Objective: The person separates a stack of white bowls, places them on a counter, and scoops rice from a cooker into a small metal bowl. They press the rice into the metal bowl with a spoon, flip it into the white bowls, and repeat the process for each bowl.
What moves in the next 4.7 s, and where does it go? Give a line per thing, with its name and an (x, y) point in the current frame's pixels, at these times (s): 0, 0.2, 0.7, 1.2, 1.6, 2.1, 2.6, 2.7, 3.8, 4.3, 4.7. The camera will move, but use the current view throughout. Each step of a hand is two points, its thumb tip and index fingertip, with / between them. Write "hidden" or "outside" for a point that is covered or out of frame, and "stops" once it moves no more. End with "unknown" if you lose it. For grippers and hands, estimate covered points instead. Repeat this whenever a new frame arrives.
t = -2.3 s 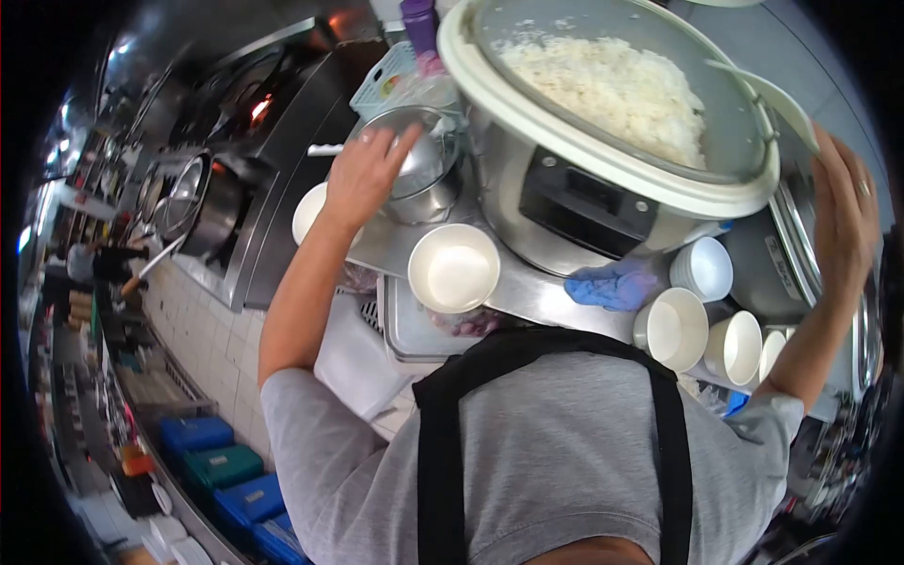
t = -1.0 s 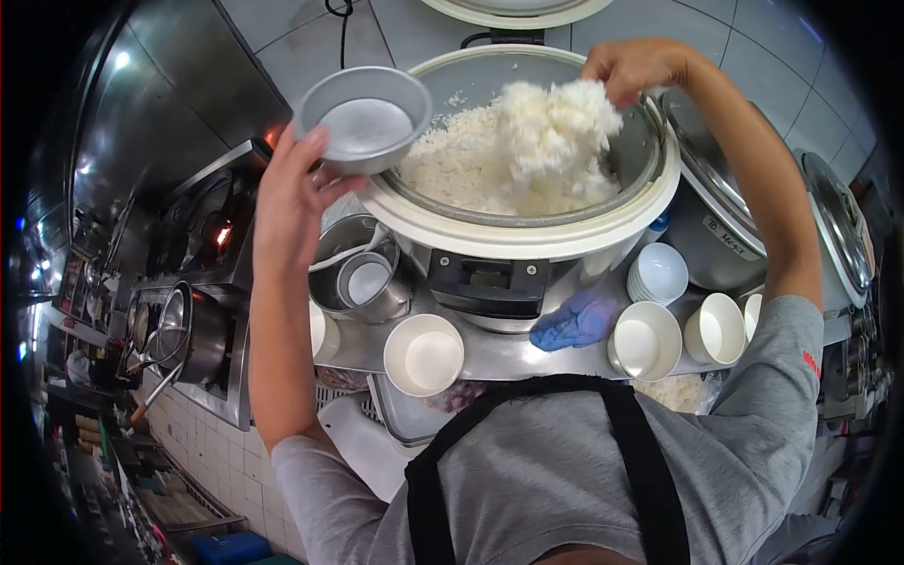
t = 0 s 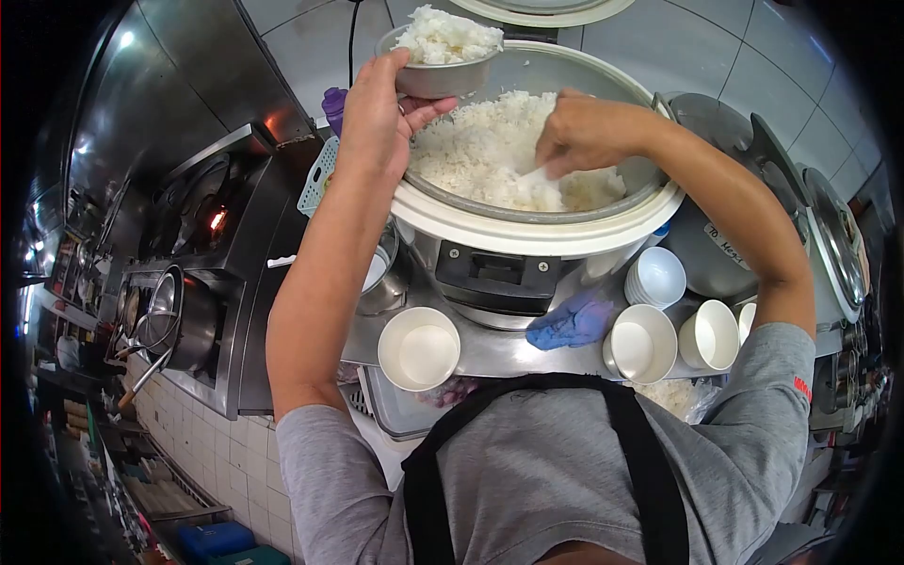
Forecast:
small metal bowl: (439, 65) (429, 62) (442, 65) (482, 77) (469, 72) (471, 65) (422, 51) (421, 50) (456, 68) (439, 52) (429, 54)
white rice paddle: (537, 175) (554, 177) (546, 6) (513, 9) (501, 18) (495, 38) (506, 182) (519, 181) (478, 46) outside (467, 23)
left hand: (403, 52)/(412, 56) (395, 49)/(402, 49) (420, 46)/(421, 53) (449, 54)/(448, 56) (429, 43)/(444, 58) (426, 36)/(444, 35) (383, 39)/(391, 37) (381, 39)/(386, 37) (418, 46)/(409, 32) (400, 41)/(396, 22) (397, 40)/(407, 25)
right hand: (555, 172)/(548, 168) (580, 177)/(575, 172) (595, 13)/(595, 16) (575, 45)/(530, 19) (588, 57)/(533, 28) (568, 61)/(522, 25) (544, 162)/(523, 159) (546, 171)/(532, 161) (547, 73)/(499, 39) (554, 45)/(533, 5) (485, 78)/(477, 52)

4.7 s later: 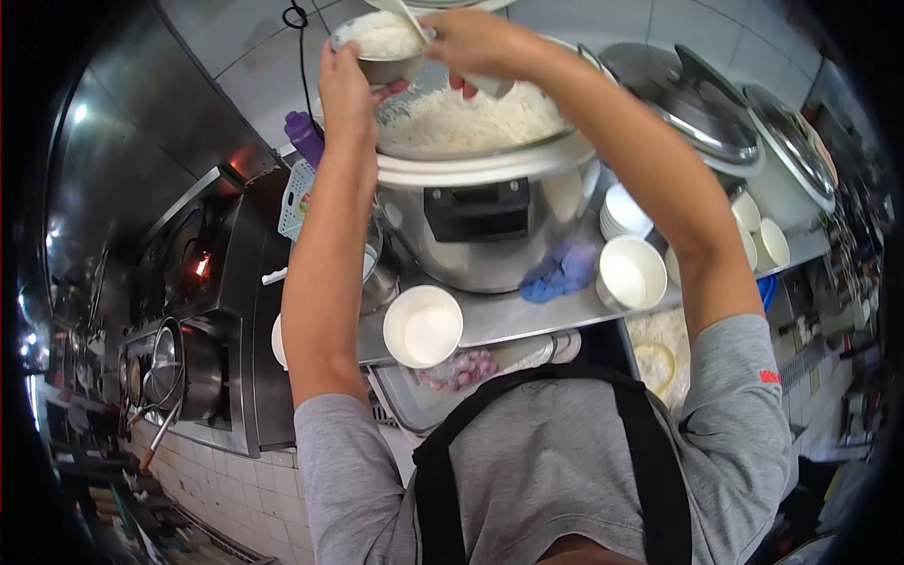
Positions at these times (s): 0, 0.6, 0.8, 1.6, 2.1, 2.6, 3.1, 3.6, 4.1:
small metal bowl: (380, 49) (564, 358) (556, 345) (512, 321) stops
white rice paddle: (407, 17) (684, 259) (568, 328) (533, 325) (517, 329) (510, 314) (522, 312) (531, 333) (511, 316)
left hand: (353, 41)/(356, 31) (493, 328)/(524, 284) (517, 330)/(526, 305) (507, 343)/(485, 328) (504, 345)/(481, 331) (505, 346)/(483, 329) (504, 346)/(484, 329) (496, 346)/(481, 325) (496, 341)/(485, 320)
right hand: (430, 55)/(419, 40) (686, 321)/(685, 274) (611, 353)/(598, 324) (566, 361)/(553, 329) (543, 341)/(529, 333) (532, 322)/(519, 315) (544, 321)/(532, 308) (555, 336)/(538, 329) (534, 321)/(520, 312)

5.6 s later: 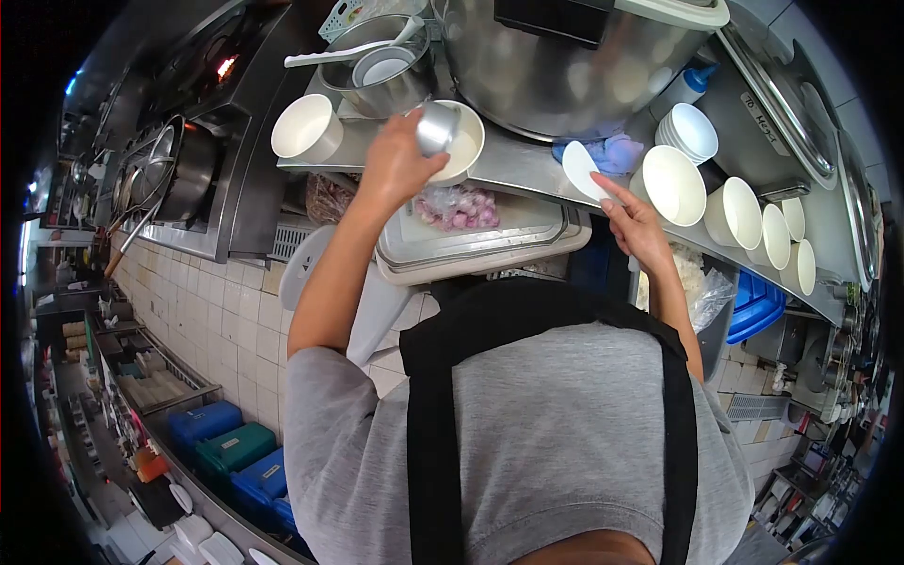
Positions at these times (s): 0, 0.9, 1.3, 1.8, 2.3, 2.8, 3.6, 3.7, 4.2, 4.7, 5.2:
small metal bowl: (434, 130) (370, 199) (363, 190) (352, 95) hidden hidden outside outside outside outside outside
white rice paddle: (585, 172) (409, 114) (371, 91) outside outside outside outside outside outside outside outside
round metal base disc: hidden (437, 149) (403, 116) (359, 99) hidden outside hidden hidden hidden hidden hidden
left hand: (440, 157)/(417, 112) (330, 202)/(349, 198) (324, 191)/(347, 190) (294, 106)/(326, 89) unknown
right hand: (605, 201)/(597, 178) (449, 124)/(444, 120) (420, 107)/(410, 90) outside outside outside unknown

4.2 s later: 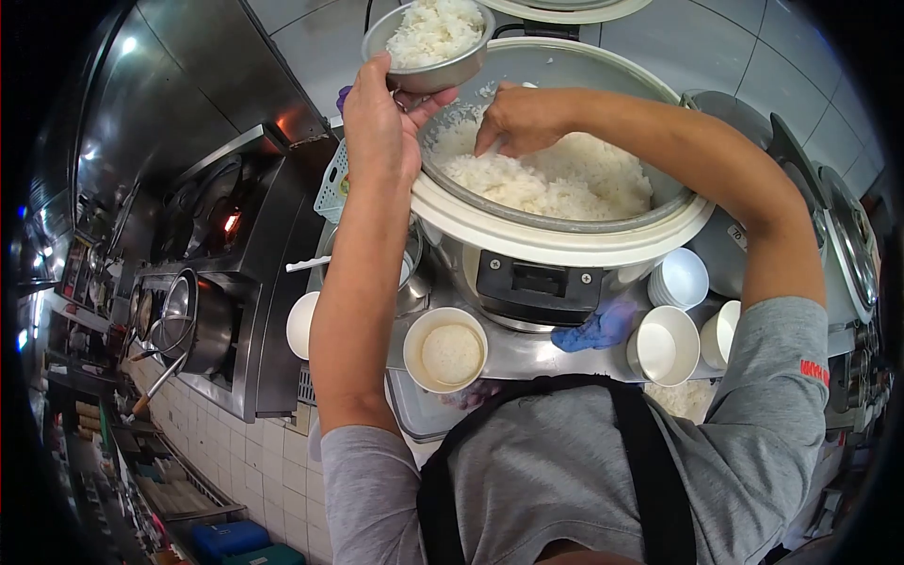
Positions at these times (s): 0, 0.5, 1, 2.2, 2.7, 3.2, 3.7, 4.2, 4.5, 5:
small metal bowl: (428, 49) (452, 65) (477, 90) (485, 62) (435, 60) (382, 344) (522, 381) stops
white rice paddle: (494, 147) (605, 73) (482, 56) (522, 6) (486, 18) (530, 254) (538, 376) (527, 374) (521, 382) (530, 376)
left hand: (381, 55)/(404, 53) (417, 52)/(430, 57) (449, 56)/(463, 71) (423, 49)/(452, 56) (374, 63)/(408, 51) (329, 350)/(356, 323) (498, 391)/(500, 366) stops
right hand: (508, 152)/(483, 152) (645, 81)/(628, 74) (558, 82)/(539, 62) (590, 58)/(553, 13) (546, 73)/(512, 23) (690, 212)/(673, 171) (561, 403)/(555, 378) (547, 394)/(539, 377) (539, 397)/(531, 381) (553, 398)/(542, 381)

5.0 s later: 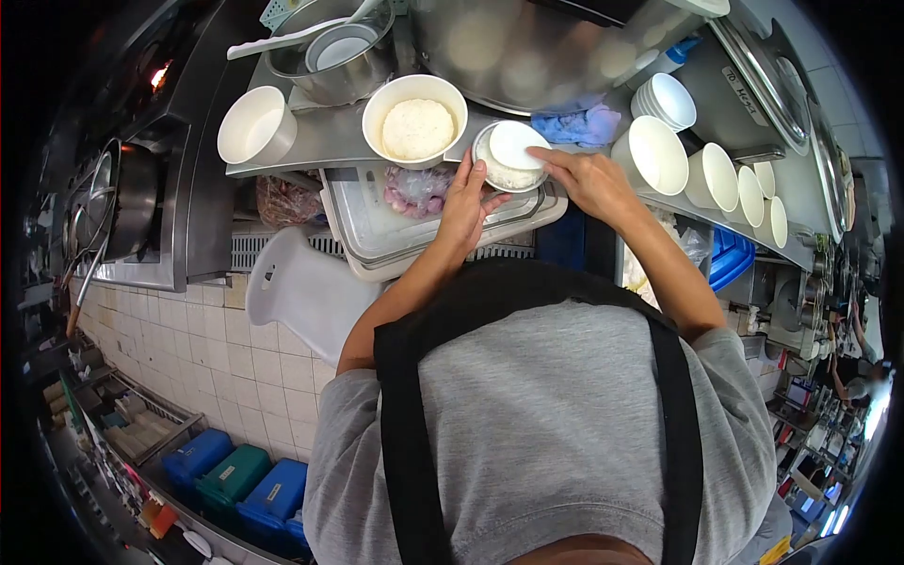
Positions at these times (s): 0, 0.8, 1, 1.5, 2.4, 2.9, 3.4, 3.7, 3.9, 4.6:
small metal bowl: (511, 157) (522, 187) (377, 151) (242, 128) (272, 327) (271, 222) (247, 146) hidden hidden hidden
white rice paddle: (520, 145) (577, 120) (596, 142) (559, 137) (217, 125) (205, 230) outside outside outside outside
left hand: (481, 162)/(480, 145) (474, 178)/(489, 164) (321, 167)/(343, 148) (266, 129)/(247, 97) (262, 351)/(270, 339) (253, 251)/(266, 237) (217, 192)/(231, 168) unknown
right hand: (548, 172)/(534, 153) (600, 152)/(587, 131) (615, 161)/(604, 139) (577, 169)/(572, 138) (248, 115)/(245, 112) (242, 184)/(223, 182) outside unknown

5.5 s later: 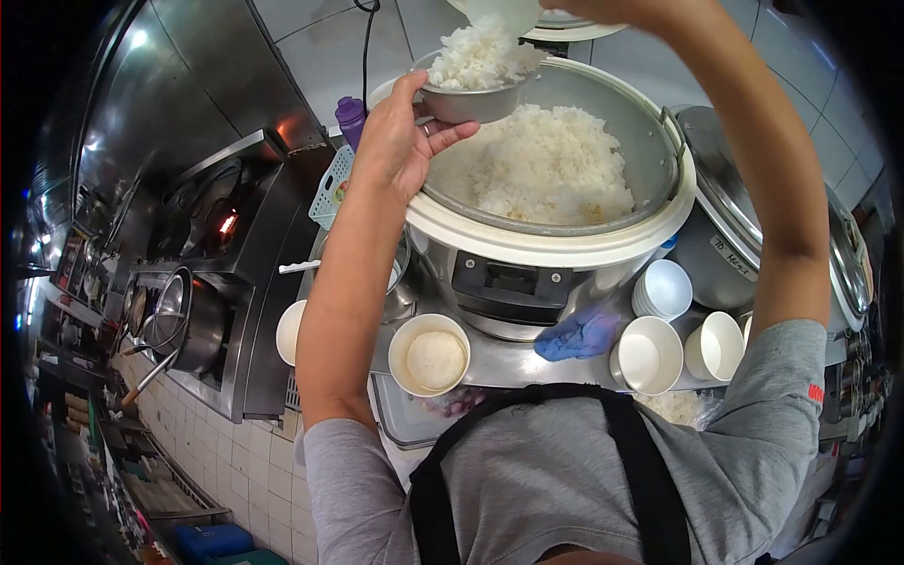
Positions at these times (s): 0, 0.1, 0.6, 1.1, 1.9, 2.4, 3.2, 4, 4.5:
small metal bowl: (475, 88) (465, 84) (463, 87) (447, 82) (485, 105) (466, 89) (443, 76) stops
white rice paddle: (504, 14) (488, 18) (559, 59) (571, 179) (485, 46) (487, 74) (583, 106) (553, 199) (562, 62)
left hand: (420, 70)/(443, 79) (415, 69)/(439, 77) (416, 69)/(438, 77) (403, 71)/(420, 74) (434, 74)/(456, 83) (422, 76)/(438, 73) (401, 72)/(408, 69) stops
right hand: (561, 3)/outside (551, 53)/(547, 39) (606, 38)/(591, 33) (595, 167)/(588, 162) (563, 64)/(497, 42) (533, 90)/(500, 59) (606, 96)/(615, 108) (571, 174)/(560, 169) (579, 57)/(588, 68)

